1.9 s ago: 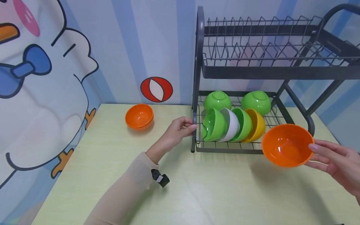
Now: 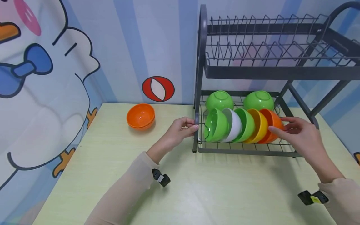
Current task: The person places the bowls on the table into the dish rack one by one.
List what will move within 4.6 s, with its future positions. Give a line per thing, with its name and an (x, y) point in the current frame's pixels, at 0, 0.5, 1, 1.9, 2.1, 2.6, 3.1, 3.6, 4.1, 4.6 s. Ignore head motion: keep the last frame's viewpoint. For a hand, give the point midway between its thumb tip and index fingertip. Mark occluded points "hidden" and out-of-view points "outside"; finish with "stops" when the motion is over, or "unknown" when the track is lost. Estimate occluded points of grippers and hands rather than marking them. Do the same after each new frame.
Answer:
left hand: (196, 125) (196, 125) (196, 125) (196, 125) (196, 125) (186, 123) (169, 118) (148, 110) (134, 108) (132, 110)
right hand: (268, 123) (269, 124) (270, 124) (278, 126) (278, 128) (276, 134) (274, 137) (270, 140) (265, 144) (262, 152)

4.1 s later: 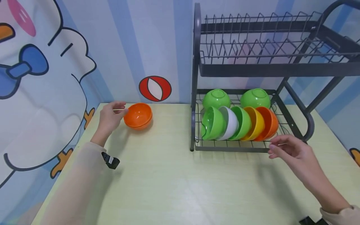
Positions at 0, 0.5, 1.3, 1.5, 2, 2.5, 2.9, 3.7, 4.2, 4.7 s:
orange plastic bowl: (138, 116) (138, 116) (139, 115) (139, 114) (139, 114) (136, 114) (139, 114) (143, 117) (149, 124) (161, 133)
left hand: (131, 107) (129, 110) (131, 112) (131, 112) (130, 112) (128, 111) (130, 110) (136, 110) (143, 116) (154, 121)
right hand: (262, 142) (258, 149) (255, 154) (254, 154) (252, 155) (249, 155) (246, 156) (245, 157) (242, 158) (234, 160)

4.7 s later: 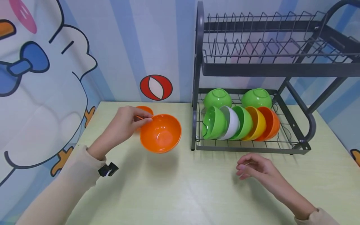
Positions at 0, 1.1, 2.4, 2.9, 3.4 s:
orange plastic bowl: (161, 133) (196, 159) (206, 166) (214, 164) (221, 163)
left hand: (155, 120) (185, 137) (193, 144) (187, 123) (187, 117)
right hand: (234, 160) (217, 156) (219, 157) (226, 155) (231, 155)

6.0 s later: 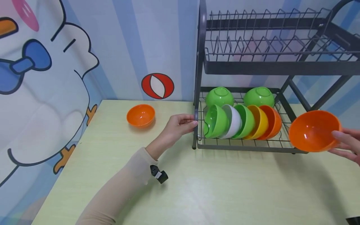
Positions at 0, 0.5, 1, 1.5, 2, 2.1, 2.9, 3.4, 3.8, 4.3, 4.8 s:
orange plastic bowl: (315, 131) (305, 126) (294, 123) (288, 122) stops
left hand: (195, 121) (195, 121) (195, 121) (195, 121) (196, 121) (195, 121) (193, 119) (171, 109) (156, 105) (138, 105) (131, 109)
right hand: (319, 126) (309, 125) (294, 122) (285, 122) (283, 122) (283, 122) (288, 124) (296, 129) (295, 134) (289, 140) (282, 145)

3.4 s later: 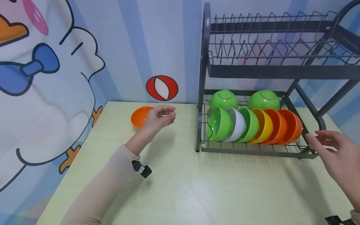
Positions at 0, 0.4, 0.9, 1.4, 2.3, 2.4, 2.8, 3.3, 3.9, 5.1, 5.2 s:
orange plastic bowl: (141, 117) (141, 117) (141, 117) (141, 117) (145, 117) (144, 117) (142, 119) (144, 121) (154, 129) (189, 157) (194, 161)
left hand: (175, 111) (160, 107) (142, 106) (135, 110) (136, 117) (136, 117) (135, 116) (137, 117) (147, 122) (178, 140) (183, 143)
right hand: (302, 133) (301, 137) (294, 144) (288, 149) (280, 153) (280, 153) (277, 155) (272, 155) (261, 158) (245, 165) (243, 165)

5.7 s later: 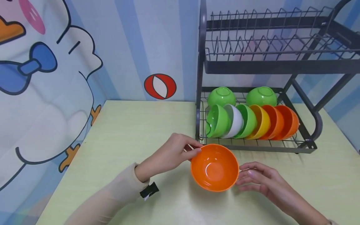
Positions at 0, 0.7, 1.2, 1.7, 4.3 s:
orange plastic bowl: (214, 167) (225, 171) (228, 173) (237, 167) (322, 127)
left hand: (200, 148) (208, 151) (211, 152) (206, 139) (198, 117)
right hand: (238, 163) (238, 164) (239, 162) (249, 159) (323, 124)

